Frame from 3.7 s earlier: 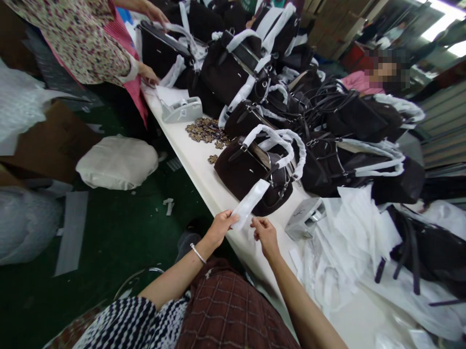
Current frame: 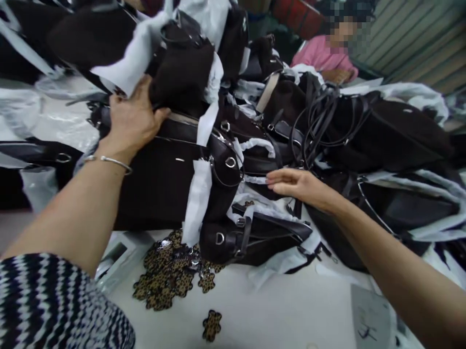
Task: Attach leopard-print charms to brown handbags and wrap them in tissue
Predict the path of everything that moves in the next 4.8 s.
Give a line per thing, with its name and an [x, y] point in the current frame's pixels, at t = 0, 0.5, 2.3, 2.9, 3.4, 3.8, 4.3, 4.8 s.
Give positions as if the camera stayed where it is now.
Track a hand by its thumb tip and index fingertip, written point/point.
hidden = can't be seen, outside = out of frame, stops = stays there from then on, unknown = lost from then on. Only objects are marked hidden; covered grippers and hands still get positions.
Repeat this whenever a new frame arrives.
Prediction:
brown handbag with white-wrapped handles: [138, 53] [149, 65] stops
small brown handbag with wrapped handle: [255, 240] [255, 240] [292, 273] [284, 199] [279, 141] [274, 97] stops
small brown handbag with wide leather strap: [379, 223] [379, 223] [379, 223] [379, 223] [379, 223] [365, 222] [371, 233] [360, 263]
tissue-wrapped charm: [131, 60] [87, 29] [87, 29] hidden hidden hidden hidden hidden
left hand: [169, 109]/[145, 75] [170, 147]/[136, 105] [257, 260]/[267, 262] unknown
right hand: [274, 188]/[269, 177] [290, 241]/[289, 219] unknown

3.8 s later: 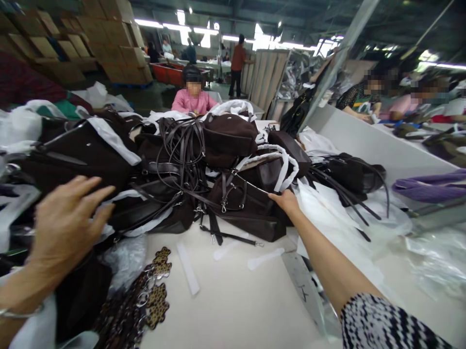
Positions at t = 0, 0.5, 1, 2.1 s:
small brown handbag with wide leather strap: [251, 202] [248, 211] [232, 248] [235, 284]
left hand: [132, 210]/[135, 194] [216, 209]/[221, 190] [152, 232]/[159, 231] [211, 299]/[213, 272]
right hand: [270, 195]/[279, 194] [265, 209]/[267, 206] [263, 288]/[250, 286] [265, 325]/[260, 290]

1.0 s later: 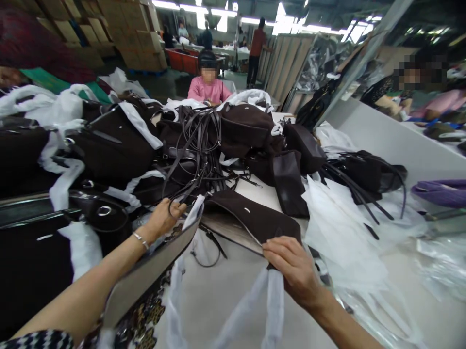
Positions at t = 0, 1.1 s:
small brown handbag with wide leather strap: [244, 228] [247, 255]
left hand: [174, 207]/[179, 207] [225, 264]/[228, 244]
right hand: [273, 258]/[262, 255] [272, 289]/[269, 262]

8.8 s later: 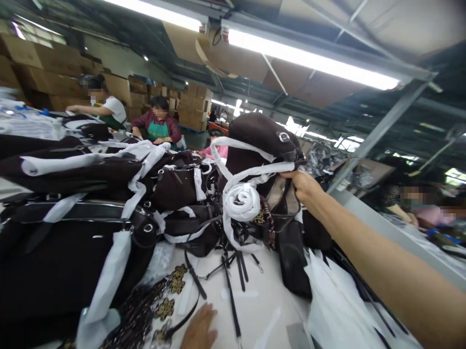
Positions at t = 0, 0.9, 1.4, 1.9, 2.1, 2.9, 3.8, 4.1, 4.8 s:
small brown handbag with wide leather strap: [266, 179] outside outside outside outside outside outside outside outside
coiled strap wrapped in white tissue: [242, 202] outside outside outside outside outside hidden hidden hidden
leopard-print flower charm: [260, 215] outside outside hidden hidden hidden hidden hidden outside
left hand: [220, 331]/[221, 311] outside outside outside outside outside outside outside outside
right hand: [279, 179]/[279, 175] outside outside outside outside outside outside outside outside

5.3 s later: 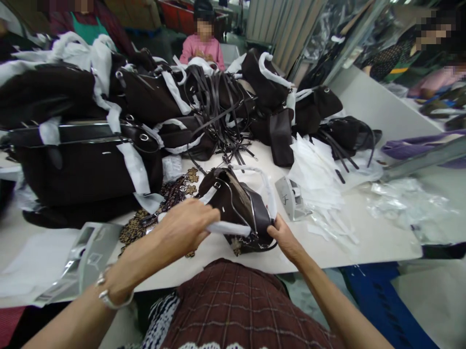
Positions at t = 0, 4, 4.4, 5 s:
leopard-print flower charm: [235, 244] hidden [258, 249] [257, 256]
white tissue sheet: hidden [332, 159] [323, 200] [303, 293]
right hand: [268, 225]/[263, 206] [346, 142]/[343, 144] unknown

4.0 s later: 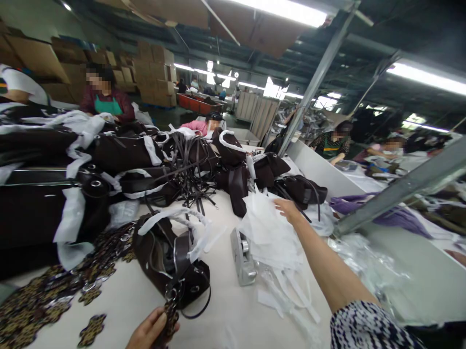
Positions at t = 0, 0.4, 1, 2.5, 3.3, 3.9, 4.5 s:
leopard-print flower charm: hidden [162, 325] [152, 336] [154, 327] [155, 325] outside outside
white tissue sheet: [268, 211] [253, 256] outside outside outside [170, 345] [159, 336]

